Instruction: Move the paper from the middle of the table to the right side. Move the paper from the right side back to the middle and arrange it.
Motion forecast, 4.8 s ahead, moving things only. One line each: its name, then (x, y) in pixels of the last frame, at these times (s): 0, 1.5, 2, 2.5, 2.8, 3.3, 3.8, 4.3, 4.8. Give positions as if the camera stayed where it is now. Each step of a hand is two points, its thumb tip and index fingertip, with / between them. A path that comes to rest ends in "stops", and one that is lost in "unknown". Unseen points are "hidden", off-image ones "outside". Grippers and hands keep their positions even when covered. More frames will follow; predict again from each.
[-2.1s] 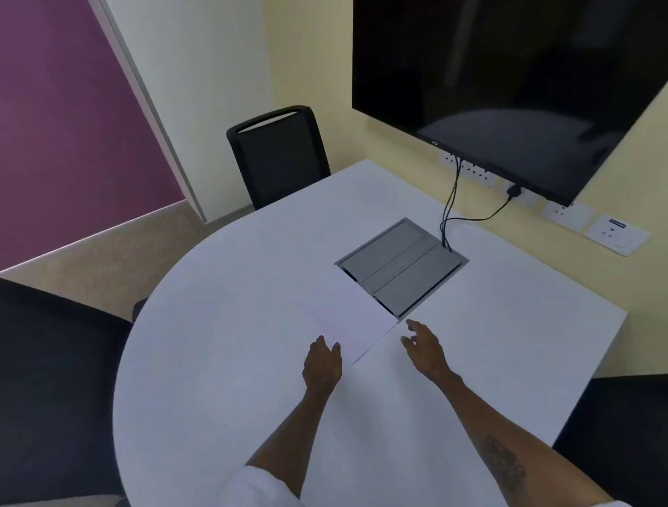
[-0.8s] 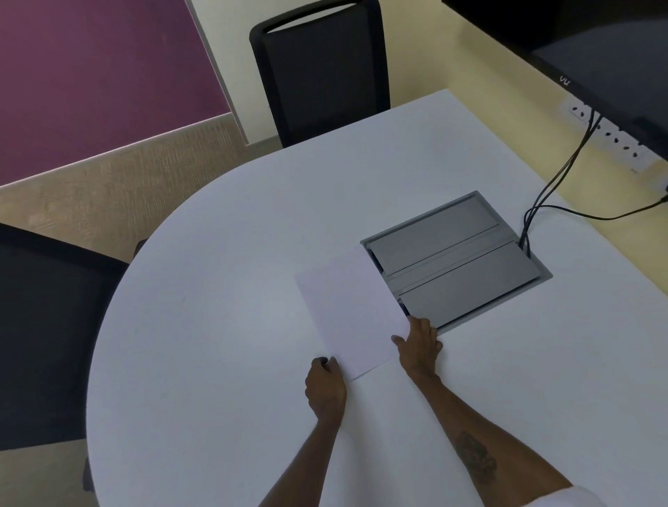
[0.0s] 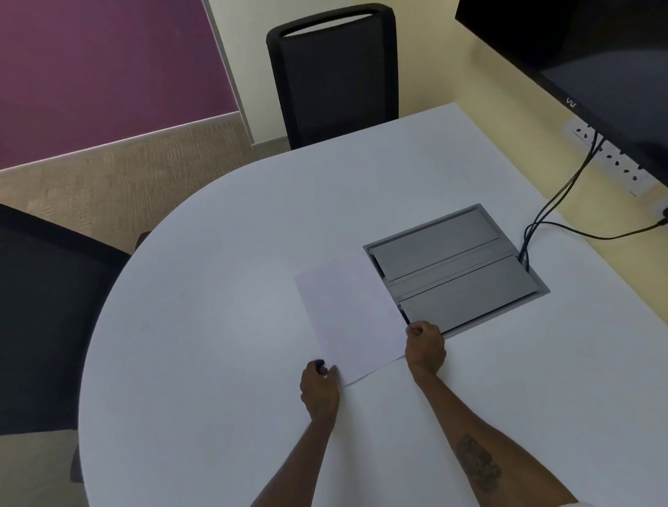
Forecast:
white paper sheet: (353, 316) (503, 399) (529, 406) (525, 400) (531, 400) stops
left hand: (332, 367)/(323, 364) (491, 464)/(488, 455) (522, 469)/(523, 464) (517, 463)/(515, 463) (497, 464)/(497, 466) (405, 438)/(410, 436) (342, 390)/(331, 382) (339, 370)/(324, 367) (340, 364)/(326, 363)
right hand: (413, 332)/(409, 331) (582, 439)/(575, 431) (605, 437)/(600, 431) (602, 433)/(600, 425) (599, 434)/(601, 427) (482, 414)/(483, 404) (415, 358)/(420, 349) (396, 342)/(409, 329) (394, 351)/(412, 333)

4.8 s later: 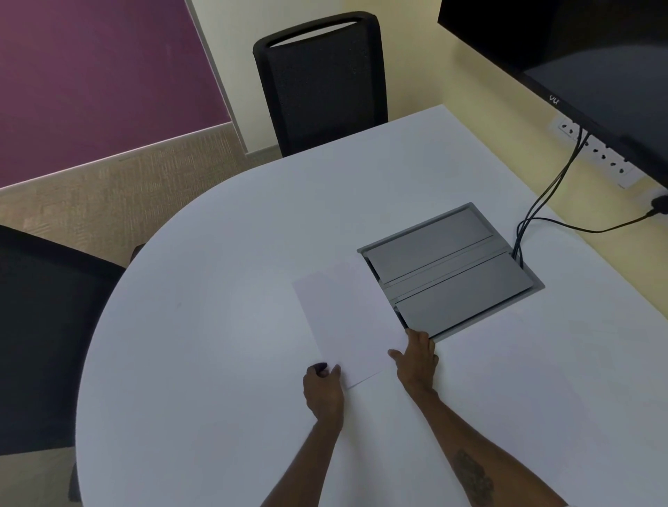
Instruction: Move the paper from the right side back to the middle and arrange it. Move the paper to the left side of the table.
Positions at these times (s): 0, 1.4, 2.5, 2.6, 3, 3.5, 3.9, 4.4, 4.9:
white paper sheet: (350, 322) (349, 325) (308, 352) (301, 357) (253, 412) (153, 483) (130, 433) (156, 366) (178, 339)
left hand: (337, 368)/(324, 368) (323, 373)/(321, 369) (241, 406)/(244, 397) (229, 413)/(234, 403) (165, 462)/(172, 450) outside (33, 458)/(45, 448) (89, 348)/(100, 343) (126, 306)/(136, 303)
right hand: (391, 353)/(408, 334) (408, 352)/(405, 347) (350, 425)/(353, 419) (341, 436)/(346, 428) outside/(290, 498) outside outside (139, 439)/(149, 432) (155, 395)/(158, 393)

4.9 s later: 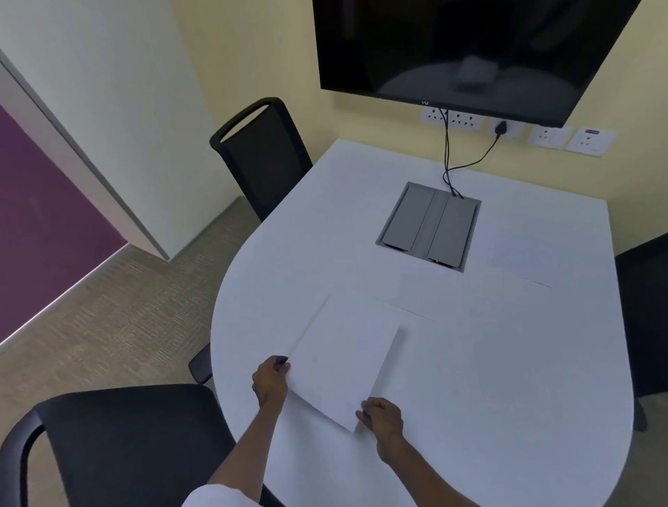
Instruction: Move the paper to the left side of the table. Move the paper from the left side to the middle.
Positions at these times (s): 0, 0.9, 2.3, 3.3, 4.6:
white paper sheet: (342, 360) (341, 364) (344, 368) (323, 375) (323, 375)
left hand: (285, 366)/(286, 362) (285, 348)/(287, 348) (284, 357)/(286, 352) (392, 336)/(391, 335) (436, 321)/(437, 319)
right hand: (361, 410)/(362, 407) (347, 399)/(348, 403) (347, 401)/(356, 405) (427, 333)/(430, 332) (454, 280)/(459, 266)

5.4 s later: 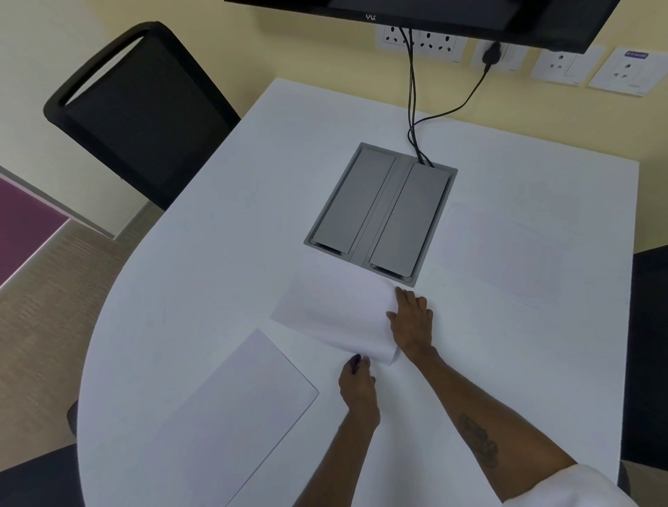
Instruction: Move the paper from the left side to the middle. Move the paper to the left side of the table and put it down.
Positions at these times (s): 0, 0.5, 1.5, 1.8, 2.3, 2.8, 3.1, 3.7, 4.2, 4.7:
white paper sheet: (339, 310) (350, 303) (337, 385) (300, 449) outside outside outside outside outside outside
left hand: (365, 359)/(363, 357) (362, 358)/(353, 355) (292, 448)/(292, 433) outside/(235, 492) outside outside outside outside outside outside
right hand: (391, 311)/(401, 289) (399, 326)/(407, 308) (400, 432)/(405, 416) outside/(375, 501) outside outside outside outside outside outside

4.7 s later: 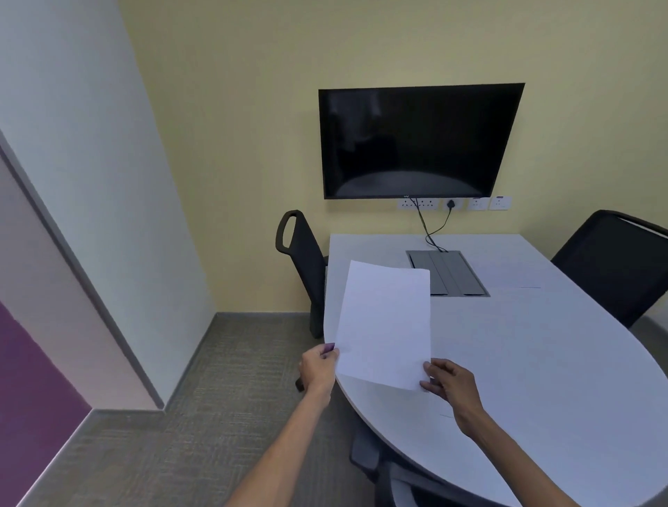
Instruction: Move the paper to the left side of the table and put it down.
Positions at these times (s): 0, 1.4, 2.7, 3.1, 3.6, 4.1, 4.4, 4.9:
white paper sheet: (385, 325) (353, 261) (375, 271) stops
left hand: (333, 346)/(332, 342) (317, 249)/(319, 249) (357, 249)/(358, 251) (360, 253)/(360, 254) stops
right hand: (421, 360)/(419, 362) (352, 275)/(355, 275) (364, 275)/(364, 275) (364, 278)/(364, 278) (366, 277)/(365, 277) (365, 278)/(365, 277) (366, 281)/(365, 280) (371, 271)/(369, 272)

